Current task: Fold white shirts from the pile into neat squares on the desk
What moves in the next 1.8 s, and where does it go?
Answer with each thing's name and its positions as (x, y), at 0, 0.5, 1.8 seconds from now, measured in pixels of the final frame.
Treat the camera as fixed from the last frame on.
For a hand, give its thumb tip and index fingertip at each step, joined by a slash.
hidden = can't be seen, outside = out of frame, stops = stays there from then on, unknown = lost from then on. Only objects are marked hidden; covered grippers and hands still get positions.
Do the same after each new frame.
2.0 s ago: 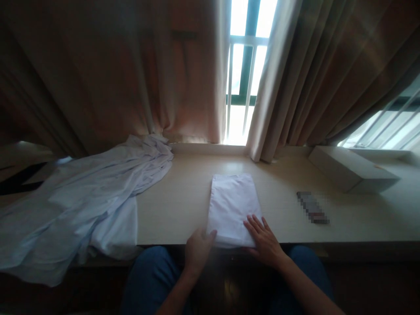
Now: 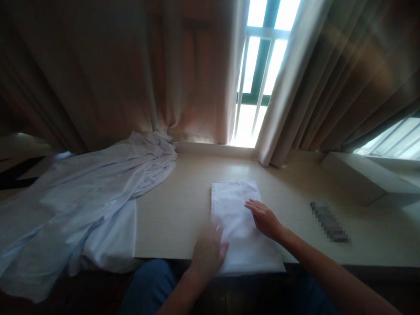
folded white shirt: (241, 226) (244, 238) (245, 242)
left hand: (223, 242)/(224, 226) (206, 250)/(224, 234) (218, 246)/(230, 234)
right hand: (255, 213)/(243, 206) (282, 279)/(266, 248) (274, 259)/(264, 243)

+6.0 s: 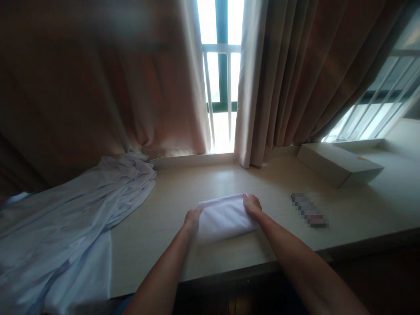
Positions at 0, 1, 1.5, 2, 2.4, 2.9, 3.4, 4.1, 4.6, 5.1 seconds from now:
right hand: (245, 194)/(247, 200) (228, 209)/(232, 198) (231, 214)/(236, 202) (231, 214)/(239, 200) (231, 213)/(238, 200) (231, 213)/(240, 198) (230, 210)/(240, 197) (231, 213)/(240, 200) (227, 213)/(234, 203) (206, 221)/(210, 210)

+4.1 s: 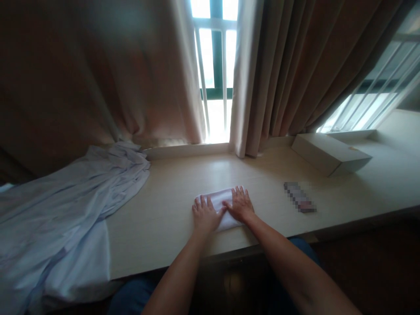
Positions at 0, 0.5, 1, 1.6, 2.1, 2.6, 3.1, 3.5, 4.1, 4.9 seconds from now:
right hand: (225, 201)/(234, 189) (221, 201)/(228, 192) (200, 209)/(204, 199) (232, 202)/(239, 190) unknown

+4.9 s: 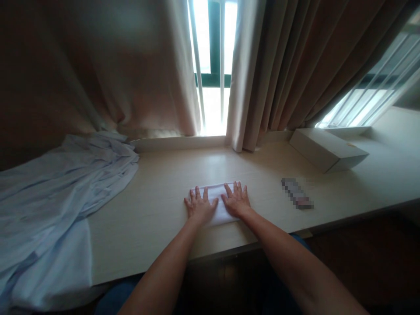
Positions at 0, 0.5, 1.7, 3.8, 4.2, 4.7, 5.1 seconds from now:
folded white shirt: (219, 204) (219, 203) (222, 203) (217, 209) (216, 210) (216, 212) (214, 213)
left hand: (217, 198)/(206, 188) (216, 198)/(208, 188) (212, 199)/(204, 189) (190, 203)/(180, 199) (219, 211)/(218, 197) (216, 216)/(212, 201) (192, 199)/(186, 201)
right hand: (223, 195)/(227, 184) (217, 197)/(216, 187) (239, 188)/(242, 181) (243, 198)/(244, 192) (218, 203)/(219, 191) unknown

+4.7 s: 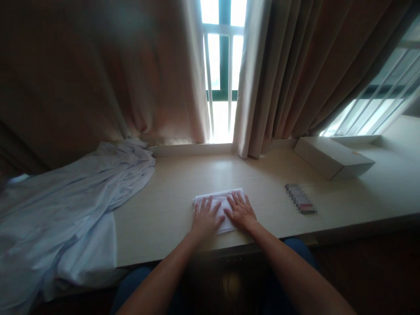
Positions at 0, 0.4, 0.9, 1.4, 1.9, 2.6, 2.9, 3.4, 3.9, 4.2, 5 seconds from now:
folded white shirt: (222, 212) (220, 213) (220, 210) (222, 208) (223, 210) (220, 209) (220, 211) (215, 214) stops
left hand: (222, 215)/(219, 201) (201, 199)/(195, 201) (200, 194)/(196, 192) (219, 198)/(216, 188) (218, 207)/(212, 194) (218, 206)/(212, 195) (237, 200)/(238, 194) (245, 220)/(237, 202) unknown

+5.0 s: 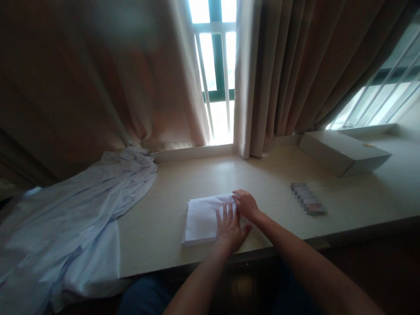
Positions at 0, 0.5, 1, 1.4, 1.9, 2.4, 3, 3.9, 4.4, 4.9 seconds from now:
right hand: (235, 198)/(234, 194) (223, 206)/(231, 196) stops

